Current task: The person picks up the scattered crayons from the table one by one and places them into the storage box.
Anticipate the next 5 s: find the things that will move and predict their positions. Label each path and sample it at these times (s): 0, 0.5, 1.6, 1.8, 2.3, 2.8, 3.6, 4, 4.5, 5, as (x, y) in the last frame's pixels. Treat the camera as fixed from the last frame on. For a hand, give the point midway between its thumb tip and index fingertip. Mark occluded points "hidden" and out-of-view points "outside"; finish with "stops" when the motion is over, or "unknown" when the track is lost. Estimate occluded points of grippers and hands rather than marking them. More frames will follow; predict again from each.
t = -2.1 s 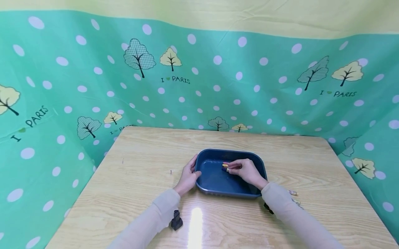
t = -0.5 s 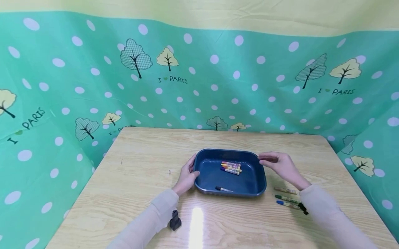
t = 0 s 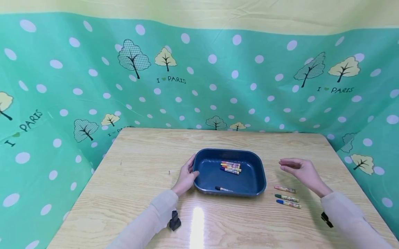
pale pink crayon: (285, 189) (285, 189) (284, 180) (284, 172) (270, 159) (247, 161) (229, 169) (227, 170) (230, 174) (230, 174)
right hand: (281, 165) (285, 178) (284, 181) (284, 172) (270, 159) (247, 160) (227, 169) (225, 170) (227, 168) (227, 166)

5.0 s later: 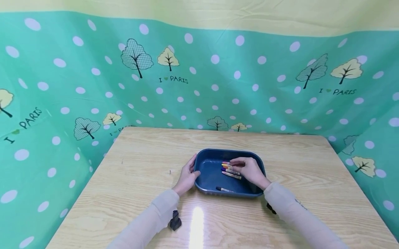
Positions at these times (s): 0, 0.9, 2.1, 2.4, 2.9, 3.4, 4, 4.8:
green crayon: (287, 200) (287, 200) (287, 200) (286, 199) (286, 199) (285, 192) (280, 174) (246, 169)
right hand: (229, 166) (262, 163) (282, 190) (284, 193) (282, 198) (283, 193) (277, 174) (244, 170)

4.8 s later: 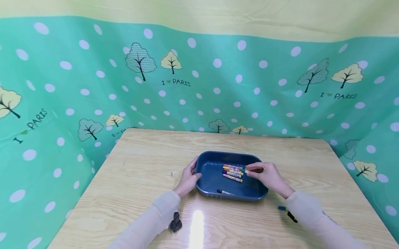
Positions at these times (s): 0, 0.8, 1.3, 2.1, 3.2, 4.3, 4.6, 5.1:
green crayon: (247, 172) (231, 177) (232, 186) stops
blue crayon: (283, 208) (283, 208) (283, 208) (283, 208) (283, 208) (290, 208) (289, 208) (288, 193)
right hand: (245, 172) (228, 177) (229, 177) (233, 170) (278, 178) (287, 208) (288, 209) (288, 194)

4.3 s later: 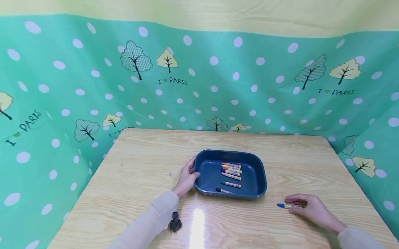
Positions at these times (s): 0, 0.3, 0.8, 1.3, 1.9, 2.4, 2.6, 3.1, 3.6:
blue crayon: (288, 206) (287, 206) (287, 191) (279, 171) (264, 162) (251, 163) (245, 164) (233, 171) (230, 173)
right hand: (285, 206) (287, 207) (287, 192) (280, 171) (264, 163) (251, 163) (245, 164) (233, 170) (229, 174)

